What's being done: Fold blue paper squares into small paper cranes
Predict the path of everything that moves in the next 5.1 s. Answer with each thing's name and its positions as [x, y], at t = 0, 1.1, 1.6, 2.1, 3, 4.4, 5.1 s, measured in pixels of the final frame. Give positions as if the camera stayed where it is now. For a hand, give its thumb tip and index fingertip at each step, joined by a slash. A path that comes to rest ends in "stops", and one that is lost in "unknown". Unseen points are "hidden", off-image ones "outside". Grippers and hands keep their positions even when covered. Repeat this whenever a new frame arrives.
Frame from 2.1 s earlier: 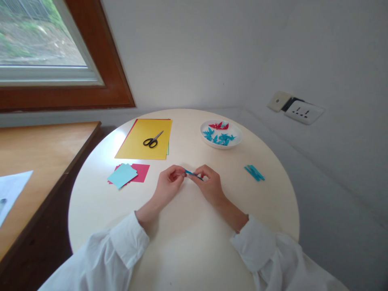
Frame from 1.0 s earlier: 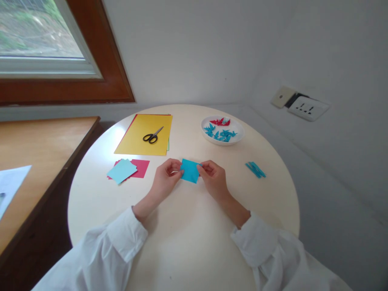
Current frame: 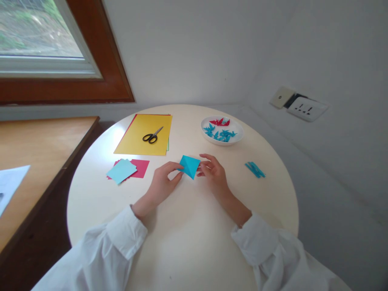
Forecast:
left hand: [181, 173]/[185, 169] [181, 175]/[184, 173] [182, 176]/[183, 169] [180, 178]/[185, 174] [183, 179]/[186, 174] [187, 173]/[186, 176] [189, 175]/[187, 176]
right hand: [200, 164]/[198, 158] [191, 175]/[192, 174] [193, 177]/[190, 176] [191, 177]/[188, 177] [189, 179]/[193, 172] [189, 176]/[193, 165] [190, 175]/[190, 165]

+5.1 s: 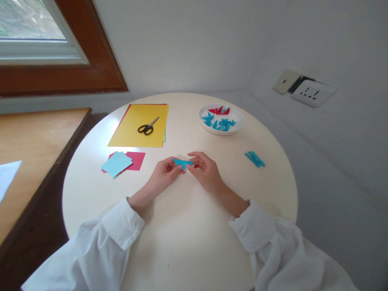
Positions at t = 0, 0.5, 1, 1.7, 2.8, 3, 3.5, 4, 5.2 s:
right hand: [188, 166]/[187, 156] [187, 165]/[187, 161] [188, 166]/[189, 160] [189, 163]/[191, 157] [191, 161]/[191, 157] [191, 161]/[191, 156] [189, 163]/[189, 158] [190, 162]/[189, 157] [186, 165]/[187, 168]

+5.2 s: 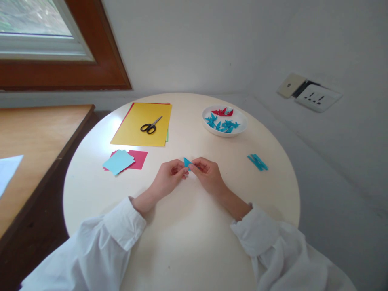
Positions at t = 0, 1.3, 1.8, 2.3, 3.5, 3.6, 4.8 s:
blue origami paper square: [187, 163] [190, 165] [190, 167] stops

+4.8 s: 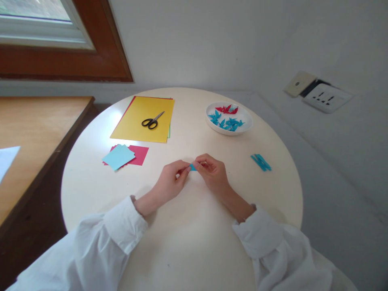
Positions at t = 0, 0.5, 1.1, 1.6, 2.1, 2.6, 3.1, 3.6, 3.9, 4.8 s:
left hand: [189, 170]/[192, 176] [191, 166]/[185, 177] [192, 164]/[182, 176] [191, 162]/[182, 176] [195, 168]/[191, 157] [193, 168]/[192, 164] [191, 164]/[188, 163] [191, 164]/[190, 164] [191, 168]/[191, 166] [192, 167]/[190, 168]
right hand: [193, 164]/[195, 167] [192, 165]/[196, 174] [192, 160]/[201, 174] [193, 160]/[203, 175] [198, 157]/[206, 172] [200, 158]/[204, 174] [192, 166]/[197, 156] [194, 168]/[195, 162] [197, 164]/[196, 163] [195, 162]/[196, 163]

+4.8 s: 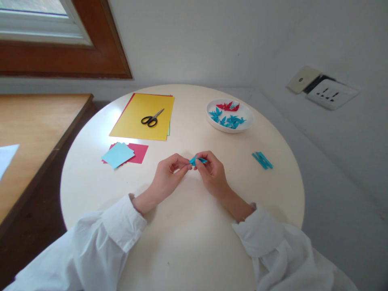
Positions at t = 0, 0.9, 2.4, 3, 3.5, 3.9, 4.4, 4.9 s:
left hand: [192, 166]/[190, 166] [193, 164]/[190, 166] [195, 163]/[187, 161] [194, 161]/[187, 161] [194, 161]/[187, 162] [195, 160]/[187, 162] [195, 161]/[188, 161] [190, 161]/[183, 161]

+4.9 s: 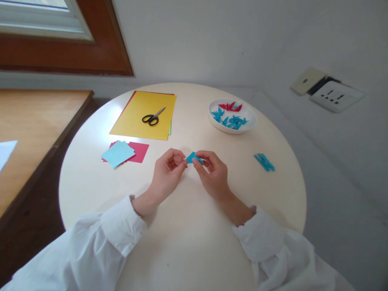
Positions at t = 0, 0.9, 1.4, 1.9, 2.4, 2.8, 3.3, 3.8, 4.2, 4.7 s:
blue origami paper square: [193, 158] [189, 160] [188, 164] [186, 165] [187, 163] [187, 161] [187, 161] [186, 163] stops
left hand: [191, 162]/[184, 162] [189, 163]/[187, 160] [189, 162]/[190, 161] [187, 158]/[186, 160] [189, 161]/[187, 162] [189, 161]/[189, 160] [189, 162]/[188, 161] [186, 164]/[186, 164] [186, 165]/[183, 163] [185, 167]/[184, 163]
right hand: [194, 161]/[194, 156] [191, 161]/[189, 162] [192, 160]/[191, 161] [190, 164]/[188, 163] [191, 163]/[189, 161] [194, 163]/[191, 162] [193, 165]/[192, 164] [192, 164]/[193, 165] [193, 165]/[194, 168] [193, 166]/[195, 170]

